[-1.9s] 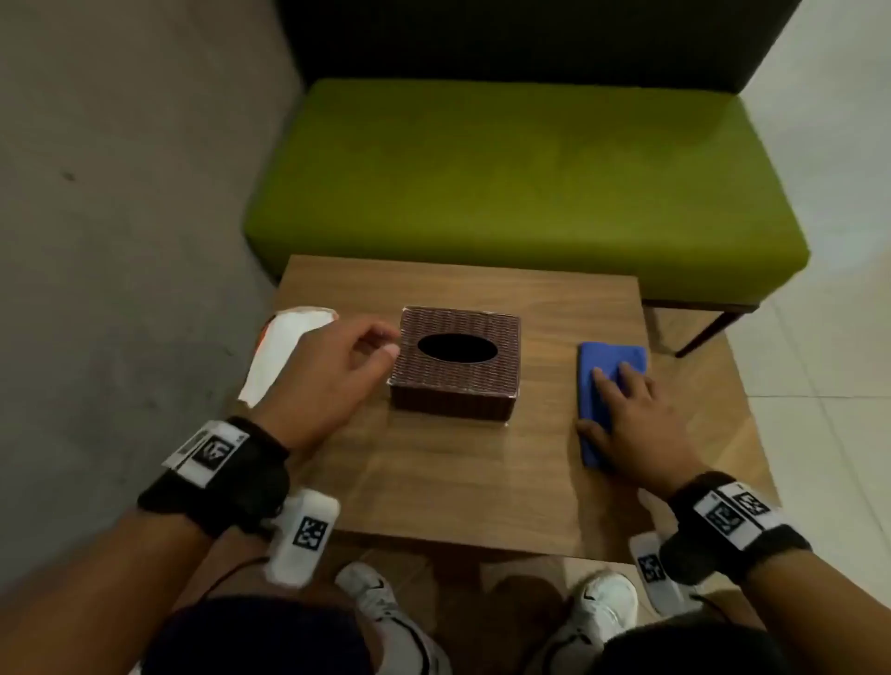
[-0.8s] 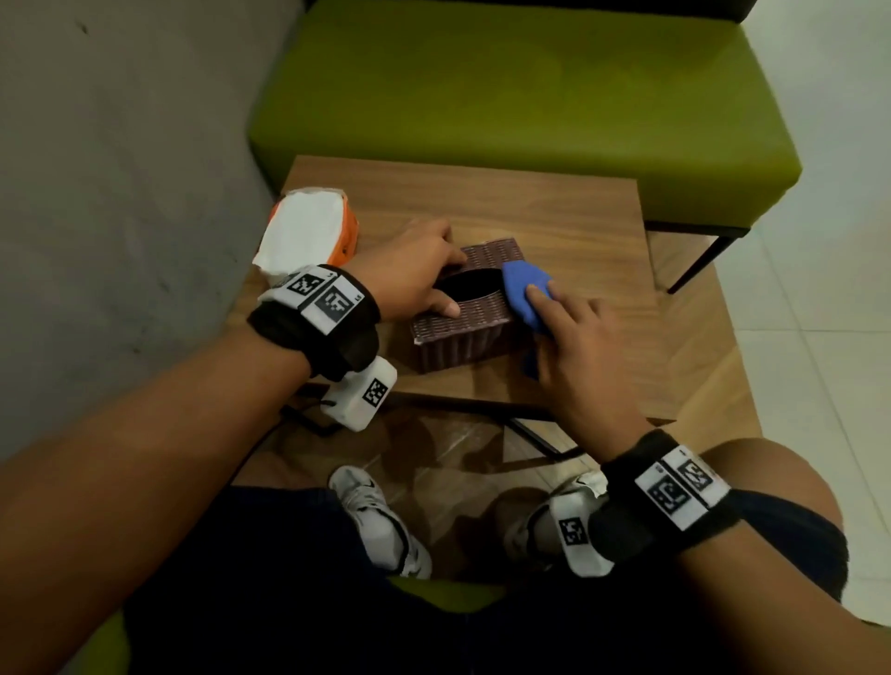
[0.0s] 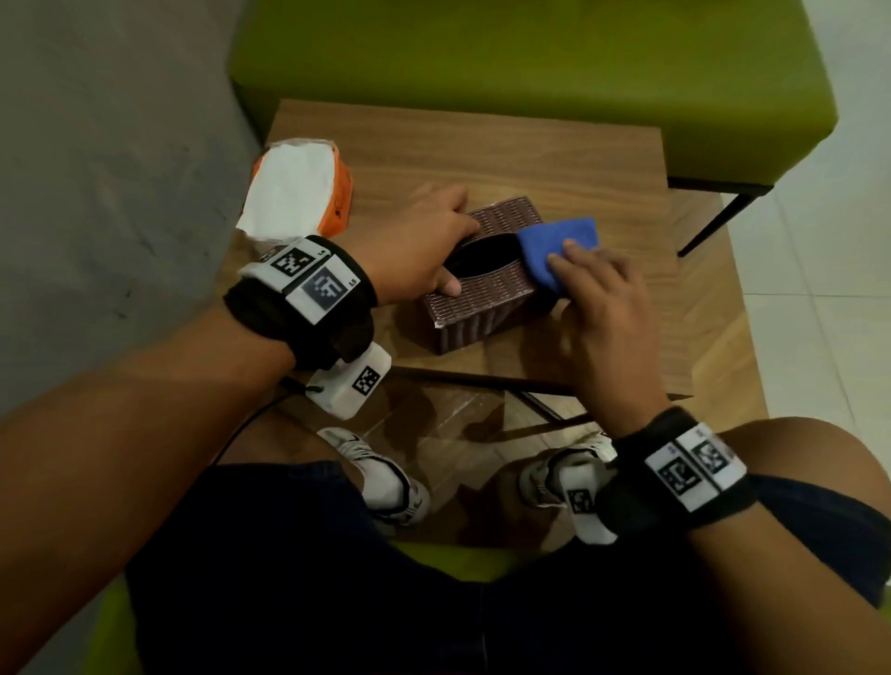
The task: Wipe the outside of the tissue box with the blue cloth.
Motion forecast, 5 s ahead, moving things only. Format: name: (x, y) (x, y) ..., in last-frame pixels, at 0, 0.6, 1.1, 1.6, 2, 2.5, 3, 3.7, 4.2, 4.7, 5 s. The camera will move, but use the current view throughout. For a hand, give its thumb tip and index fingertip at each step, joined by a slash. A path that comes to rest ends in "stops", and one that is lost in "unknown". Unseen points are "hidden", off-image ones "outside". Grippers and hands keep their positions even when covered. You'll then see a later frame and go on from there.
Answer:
brown woven tissue box: (482, 273) (483, 265) (482, 261) (499, 252) (500, 249) (482, 268) (490, 248) (503, 242) (495, 251) (506, 240) (488, 242)
blue cloth: (557, 250) (542, 247) (542, 241) (464, 295) (468, 295) (519, 231) (528, 267) (491, 291) (557, 260) (491, 286) (529, 234)
left hand: (455, 287)/(468, 229) (457, 290)/(478, 189) (468, 278)/(458, 245) (450, 275)/(449, 250) (452, 275)/(446, 260) (489, 263)/(462, 259) (497, 247)/(471, 256) (495, 247)/(452, 216) (505, 251)/(452, 221) (496, 245)/(448, 221) (498, 242)/(441, 216)
right hand: (574, 303)/(559, 260) (548, 313)/(538, 261) (555, 292)/(540, 250) (497, 356)/(465, 315) (498, 354)/(467, 313) (564, 277)/(524, 248) (544, 332)/(519, 290) (513, 361)/(484, 315) (573, 321)/(560, 269) (513, 351)/(483, 307) (564, 274)/(532, 247)

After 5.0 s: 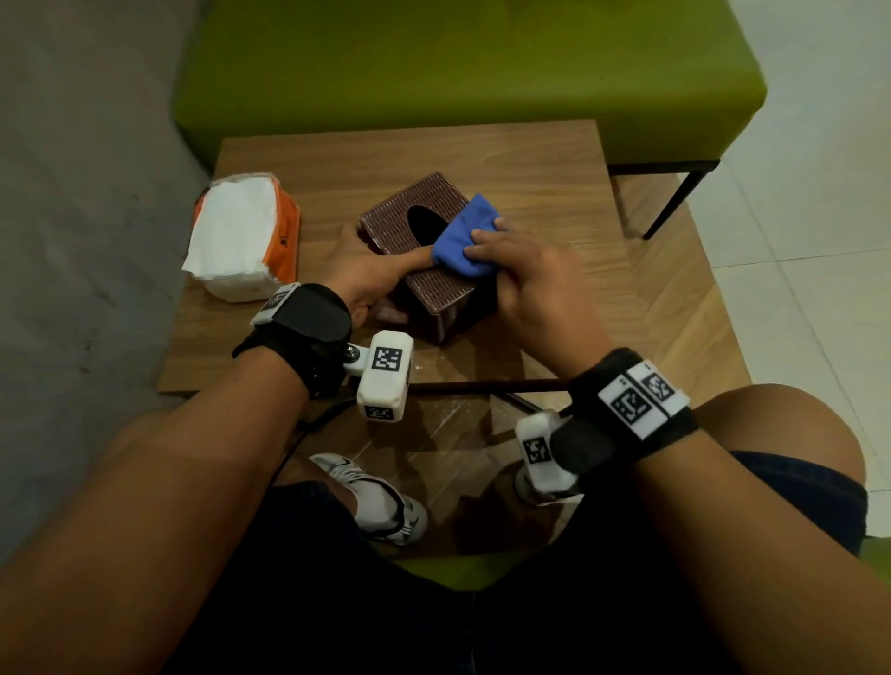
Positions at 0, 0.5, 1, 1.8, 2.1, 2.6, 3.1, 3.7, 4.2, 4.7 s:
brown woven tissue box: (432, 250) (422, 245) (428, 247) (431, 243) (440, 256) (451, 256) (450, 256) (462, 242) (452, 252) (457, 241)
blue cloth: (466, 238) (460, 227) (480, 252) (478, 252) (485, 235) (496, 255) (514, 242) (442, 279) (504, 235) (425, 276)
left hand: (442, 250)/(386, 231) (447, 244)/(388, 233) (438, 253)/(381, 238) (452, 225)/(392, 246) (402, 218)/(386, 264) (432, 244)/(391, 239) (433, 256)/(407, 247) stops
right hand: (505, 273)/(472, 250) (484, 249)/(467, 240) (496, 295)/(480, 269) (501, 287)/(476, 262) (530, 263)/(491, 256) (505, 308)/(486, 268) (520, 289)/(506, 250) (448, 332)/(426, 292) (526, 257)/(511, 250) (450, 300)/(442, 295)

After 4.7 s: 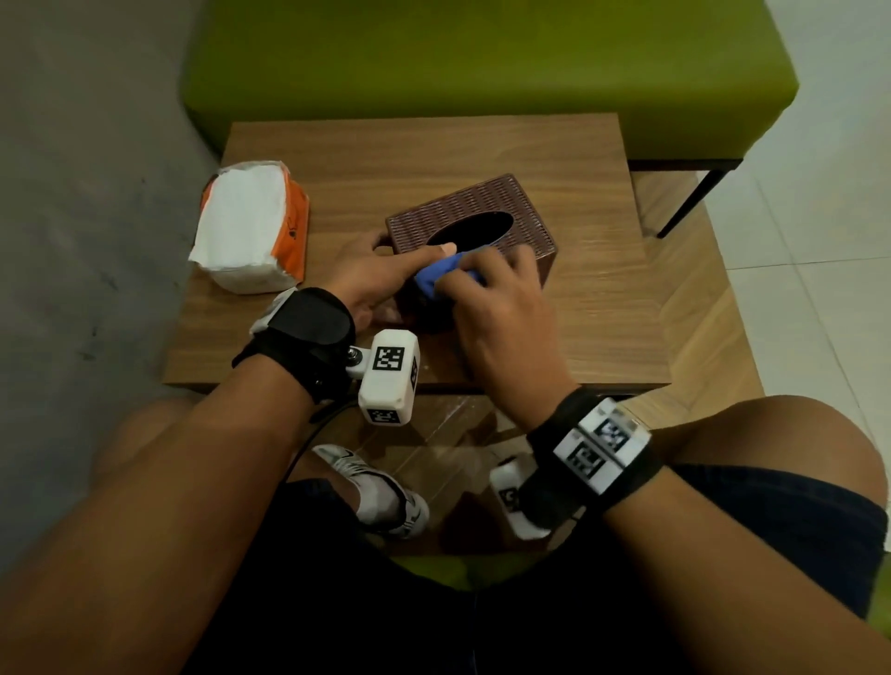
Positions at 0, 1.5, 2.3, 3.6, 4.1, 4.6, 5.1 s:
brown woven tissue box: (472, 238) (457, 241) (468, 258) (460, 247) (470, 246) (465, 247) (471, 240)
blue cloth: (439, 274) (461, 297) (512, 237) (506, 233) (457, 274) (474, 273) (421, 278)
left hand: (448, 249)/(419, 239) (466, 250)/(416, 261) (468, 260)/(440, 252) (469, 332)/(399, 245) (466, 330)/(400, 248) (461, 330)/(400, 247) (459, 320)/(403, 254)
right hand: (464, 300)/(455, 294) (463, 345)/(443, 312) (536, 264)/(507, 250) (523, 267)/(496, 241) (475, 306)/(456, 292) (494, 286)/(477, 283) (448, 292)/(425, 290)

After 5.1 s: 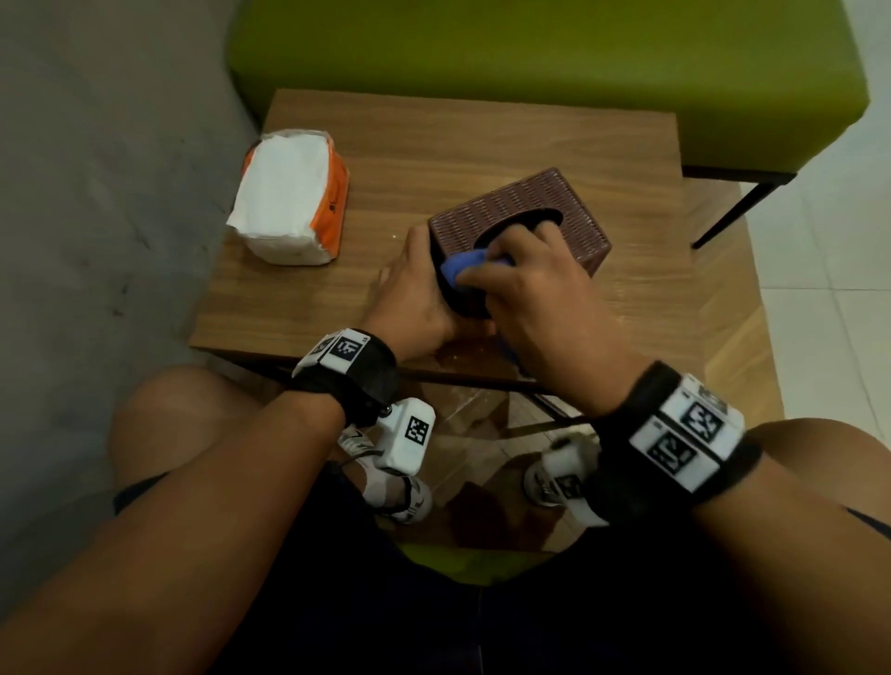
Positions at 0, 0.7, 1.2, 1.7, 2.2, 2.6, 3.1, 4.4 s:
brown woven tissue box: (517, 232) (479, 254) (485, 250) (497, 245) (499, 247) (497, 246) (534, 224) (517, 249)
blue cloth: (465, 267) (486, 186) (457, 204) (526, 182) (514, 183) (518, 177) (458, 265) (575, 241)
left hand: (495, 314)/(443, 240) (499, 320)/(444, 229) (493, 324)/(445, 234) (479, 301)/(451, 179) (478, 306)/(460, 199) (485, 304)/(439, 171) (480, 306)/(442, 180) (532, 293)/(524, 183)
right hand: (494, 285)/(466, 280) (506, 208)/(483, 199) (488, 247)/(459, 222) (539, 212)/(516, 193) (538, 189)/(508, 190) (541, 181)/(515, 184) (461, 208)/(440, 203) (595, 253)/(571, 233)

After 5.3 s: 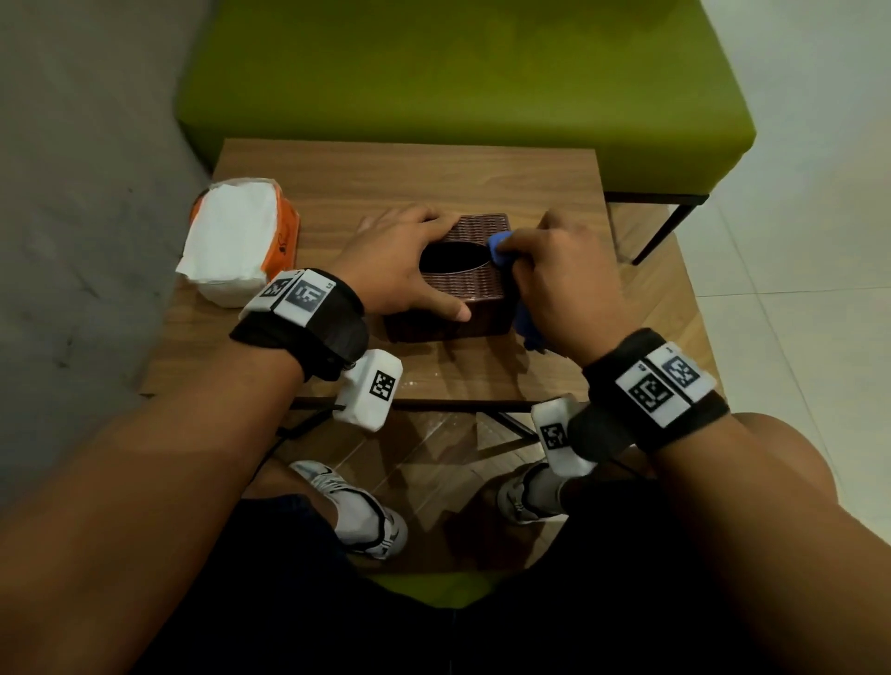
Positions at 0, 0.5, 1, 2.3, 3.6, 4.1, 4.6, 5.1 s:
brown woven tissue box: (457, 274) (436, 275) (443, 275) (445, 278) (465, 270) (457, 265) (458, 262) (452, 286)
blue cloth: (501, 250) (459, 269) (475, 258) (479, 244) (424, 282) (401, 299) (404, 291) (489, 211)
left hand: (472, 314)/(456, 212) (429, 333)/(398, 233) (431, 332)/(400, 234) (435, 332)/(403, 234) (435, 330)/(404, 237) (433, 330)/(382, 229) (433, 336)/(382, 230) (440, 341)/(385, 232)
right hand: (527, 253)/(504, 246) (472, 279)/(456, 272) (491, 261)/(475, 259) (491, 247)/(483, 230) (437, 332)/(421, 314) (424, 331)/(406, 323) (415, 328)/(407, 314) (498, 235)/(494, 223)

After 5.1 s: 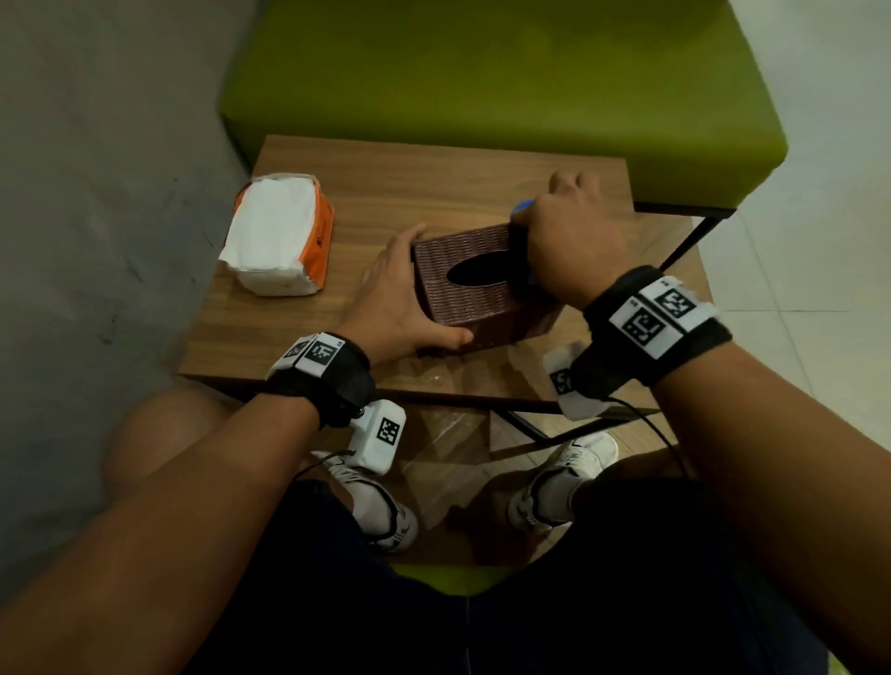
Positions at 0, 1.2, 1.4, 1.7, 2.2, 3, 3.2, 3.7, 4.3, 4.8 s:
brown woven tissue box: (484, 283) (482, 282) (482, 280) (484, 278) (492, 262) (488, 270) (480, 264) (494, 246) (473, 260) (484, 259)
blue cloth: (523, 212) (534, 233) (532, 224) (534, 228) (452, 295) (582, 281) (544, 241) (471, 249) (528, 198) (575, 269)
left hand: (471, 335)/(421, 228) (470, 334)/(430, 238) (470, 334)/(431, 238) (471, 334)/(432, 237) (467, 335)/(431, 238) (471, 305)/(424, 229) (468, 257)/(429, 237) (438, 246)/(442, 250) (443, 240)/(439, 238) (436, 251)/(436, 232)
right hand: (531, 235)/(527, 224) (547, 250)/(532, 221) (559, 243)/(537, 228) (562, 241)/(546, 230) (484, 319)/(467, 310) (593, 256)/(602, 225) (534, 270)/(542, 235) (480, 288)/(469, 270) (527, 227)/(518, 207) (572, 214)/(561, 193)

